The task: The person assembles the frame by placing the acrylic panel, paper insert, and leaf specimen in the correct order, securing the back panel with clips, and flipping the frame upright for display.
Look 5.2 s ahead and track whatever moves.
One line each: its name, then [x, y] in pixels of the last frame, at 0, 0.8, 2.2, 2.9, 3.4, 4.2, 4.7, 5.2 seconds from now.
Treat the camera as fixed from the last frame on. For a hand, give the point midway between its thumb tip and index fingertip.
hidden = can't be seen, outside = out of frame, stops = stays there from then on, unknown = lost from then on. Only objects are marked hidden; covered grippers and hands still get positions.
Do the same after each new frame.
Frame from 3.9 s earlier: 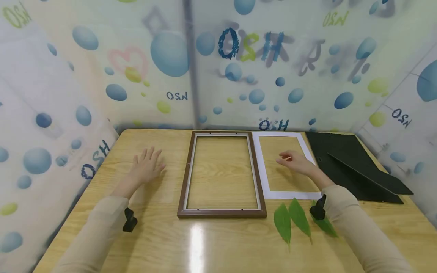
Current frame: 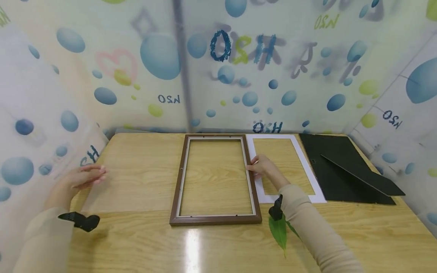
clear acrylic panel: [134, 171] hidden [190, 167] [214, 173] stops

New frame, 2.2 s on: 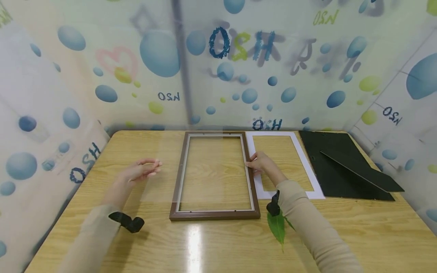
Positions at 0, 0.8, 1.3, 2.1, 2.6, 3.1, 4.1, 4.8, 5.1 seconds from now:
clear acrylic panel: [190, 164] [214, 170] stops
left hand: [154, 163] [175, 168] [178, 169] [182, 169] [180, 168] [181, 167] [179, 161] stops
right hand: [244, 162] [245, 162] [244, 163] [244, 163] [243, 163] [244, 163] [244, 162] [301, 161] [303, 169]

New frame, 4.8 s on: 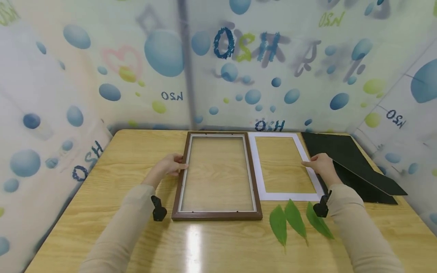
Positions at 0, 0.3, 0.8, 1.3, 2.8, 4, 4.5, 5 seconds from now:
white paper mat insert: [283, 165] [283, 164] [282, 165] [285, 160] [288, 154] [224, 169] [218, 170] [218, 170]
right hand: [304, 163] [305, 171] [306, 170] [309, 160] [313, 158] [251, 169] [243, 172] [243, 172]

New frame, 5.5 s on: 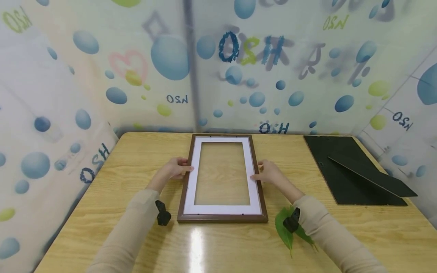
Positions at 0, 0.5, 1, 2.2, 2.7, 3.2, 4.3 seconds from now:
green leaf: [283, 229] [283, 229] [283, 229] [281, 207] [268, 180] [250, 167] [216, 154]
right hand: [251, 170] [252, 174] [277, 185] [279, 193] [265, 169] [248, 158] [215, 147]

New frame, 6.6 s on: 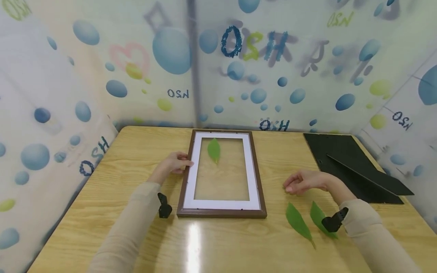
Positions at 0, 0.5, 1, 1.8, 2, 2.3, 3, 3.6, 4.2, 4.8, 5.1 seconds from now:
green leaf: [298, 222] [299, 224] [297, 221] [292, 204] [285, 193] [274, 179] [244, 154] [234, 149] stops
right hand: [283, 189] [289, 207] [290, 207] [285, 188] [278, 180] [268, 166] [242, 144] [232, 139] [236, 135] [264, 144] [281, 156]

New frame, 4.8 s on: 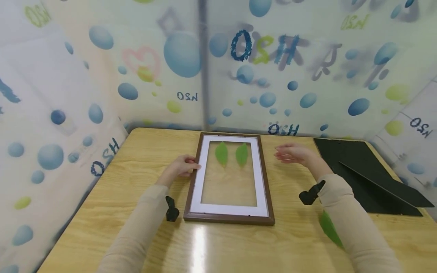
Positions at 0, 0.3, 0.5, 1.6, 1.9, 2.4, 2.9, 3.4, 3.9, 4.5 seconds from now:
green leaf: [331, 229] [331, 229] [331, 229] [329, 228] [323, 221] [302, 200] [274, 187] [252, 183] [236, 179] [232, 180]
right hand: [273, 149] [290, 162] [301, 177] [322, 211] [320, 207] [298, 187] [269, 175] [248, 170] [232, 167] [228, 161]

